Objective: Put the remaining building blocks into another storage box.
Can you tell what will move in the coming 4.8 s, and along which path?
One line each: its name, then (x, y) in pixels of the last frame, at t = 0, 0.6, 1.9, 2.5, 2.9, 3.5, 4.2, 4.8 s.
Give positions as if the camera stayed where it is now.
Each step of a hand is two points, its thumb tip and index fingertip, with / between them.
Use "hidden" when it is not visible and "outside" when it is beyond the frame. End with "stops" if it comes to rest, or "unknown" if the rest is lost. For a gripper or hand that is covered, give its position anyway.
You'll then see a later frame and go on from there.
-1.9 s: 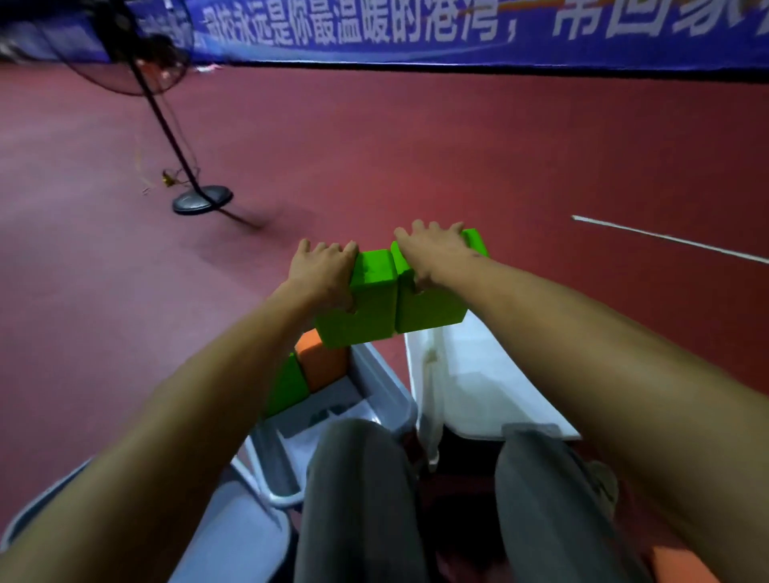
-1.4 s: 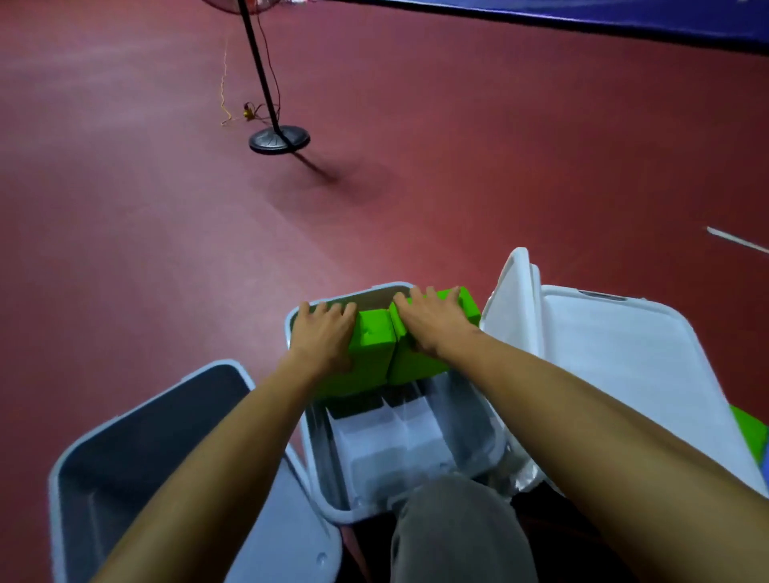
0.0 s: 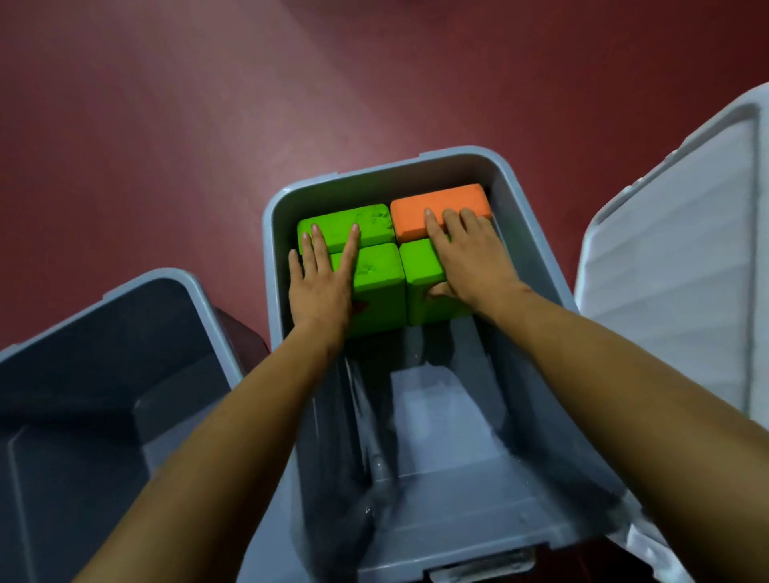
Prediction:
green foam block: (364, 286) (367, 286) (343, 269) stops
green foam block: (437, 279) (445, 280) (448, 260) stops
right hand: (431, 295)/(437, 210) (449, 280)/(432, 225) unknown

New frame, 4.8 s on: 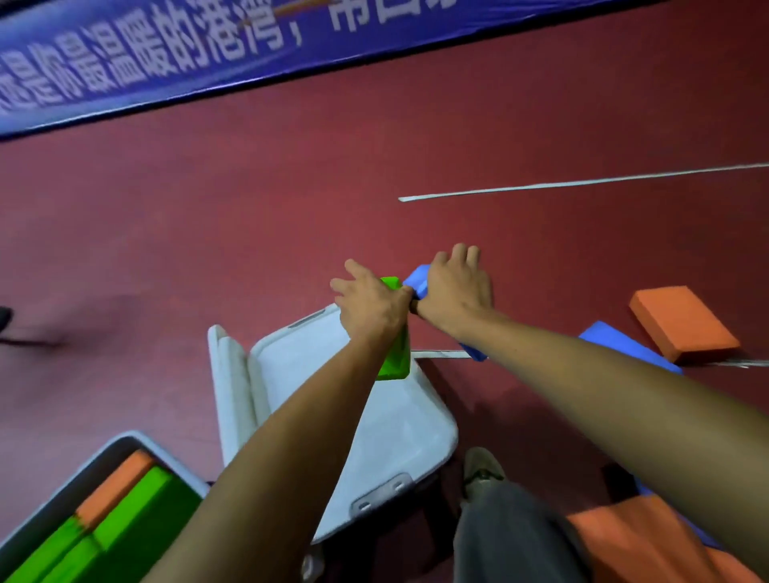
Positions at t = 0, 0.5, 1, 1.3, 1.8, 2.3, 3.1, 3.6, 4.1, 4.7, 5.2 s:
green foam block: (390, 331) (39, 445) outside outside outside outside outside outside outside outside hidden
blue foam block: (442, 307) (245, 343) (40, 502) (85, 532) (136, 517) (153, 520) (171, 525) (174, 527) (173, 530) (192, 539) (192, 539)
left hand: (408, 287)/(354, 267) (161, 381)/(83, 308) outside outside outside/(21, 550) outside/(47, 545) (133, 574)/(72, 564) outside/(72, 563) outside/(80, 571) (115, 522)/(90, 494) (146, 441)/(133, 419)
right hand: (412, 297)/(441, 269) (170, 384)/(155, 323) outside outside (94, 564)/(60, 550) (111, 576)/(80, 557) (139, 572)/(115, 510) (144, 561)/(114, 513) (149, 539)/(119, 517) (118, 516)/(110, 490) (161, 442)/(152, 412)

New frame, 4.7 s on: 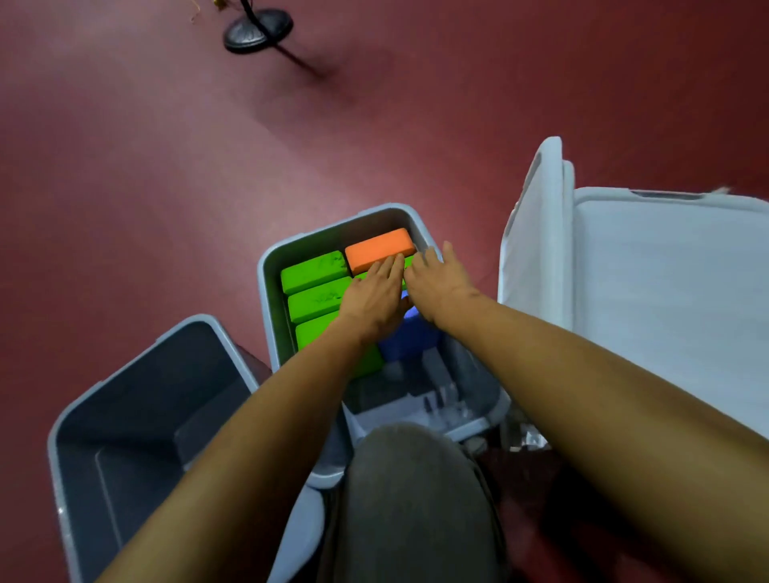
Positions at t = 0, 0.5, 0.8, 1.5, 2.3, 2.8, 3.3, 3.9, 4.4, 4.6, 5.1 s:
left hand: (414, 295)/(398, 253) (579, 262)/(562, 220) outside unknown
right hand: (421, 293)/(416, 262) (597, 277)/(591, 226) outside unknown

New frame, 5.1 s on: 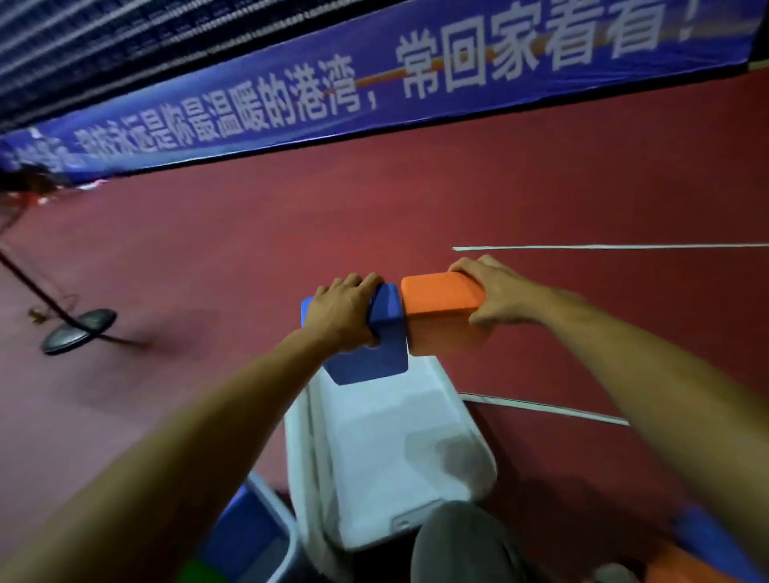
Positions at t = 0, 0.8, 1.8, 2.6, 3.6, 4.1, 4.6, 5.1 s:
blue foam block: (358, 334) (21, 558) outside outside outside outside outside hidden
orange foam block: (445, 313) (144, 477) (212, 535) (224, 545) (215, 546) (215, 546) (215, 546) hidden
left hand: (375, 348)/(380, 287) (59, 557)/(40, 482) outside/(136, 580) outside/(147, 563) (189, 565)/(148, 527) (268, 479)/(242, 433) (485, 442)/(460, 390) (743, 539)/(700, 461)
right hand: (472, 322)/(452, 276) (167, 471)/(144, 428) (237, 519)/(210, 491) (233, 552)/(218, 497) (215, 533)/(201, 513) (292, 478)/(272, 433) (504, 454)/(495, 391) (739, 553)/(761, 488)

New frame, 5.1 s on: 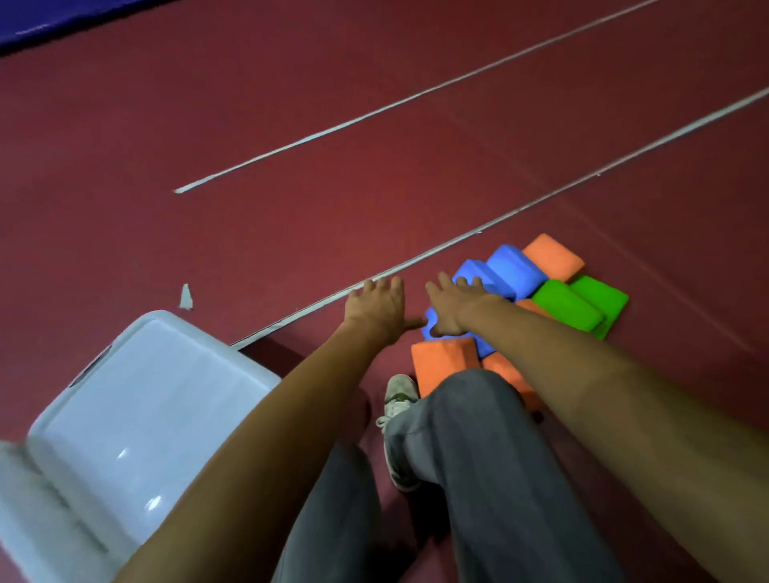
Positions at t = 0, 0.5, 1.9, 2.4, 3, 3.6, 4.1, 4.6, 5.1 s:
orange foam block: (445, 362) (445, 362) (445, 362) (445, 362) (448, 371) (382, 339) (238, 371) outside outside
orange foam block: (511, 375) (511, 375) (516, 376) (508, 371) (498, 364) (473, 340) (356, 334) (51, 420) outside
left hand: (425, 319)/(393, 283) (490, 331)/(490, 289) (522, 332)/(527, 293) unknown
right hand: (431, 328)/(431, 278) (512, 353)/(527, 318) (518, 336)/(535, 334) unknown

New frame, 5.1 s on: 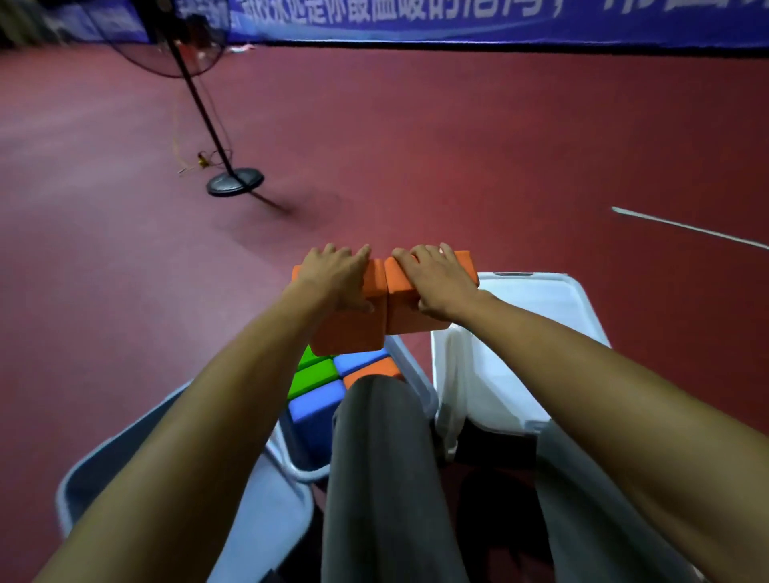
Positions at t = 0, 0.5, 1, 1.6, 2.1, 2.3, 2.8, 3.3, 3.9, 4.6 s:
orange foam block: (344, 308) (301, 376) (304, 393) (318, 407) (320, 421) (321, 420) (324, 421) (318, 424) stops
orange foam block: (428, 292) (381, 350) (374, 377) (386, 398) (385, 408) (384, 406) (384, 403) (378, 396) stops
left hand: (374, 311)/(365, 241) (336, 376)/(318, 344) (336, 398)/(321, 374) (355, 413)/(339, 396) (357, 435)/(341, 393) (359, 434)/(337, 390) (357, 433)/(332, 391) (373, 410)/(344, 382) (377, 397)/(355, 366) (326, 347)/(308, 333)
right hand: (420, 304)/(398, 250) (376, 351)/(347, 322) (362, 378)/(340, 361) (373, 399)/(356, 378) (376, 424)/(353, 392) (373, 413)/(352, 391) (380, 425)/(356, 392) (370, 408)/(359, 375) (368, 400)/(364, 363) (333, 351)/(330, 324)

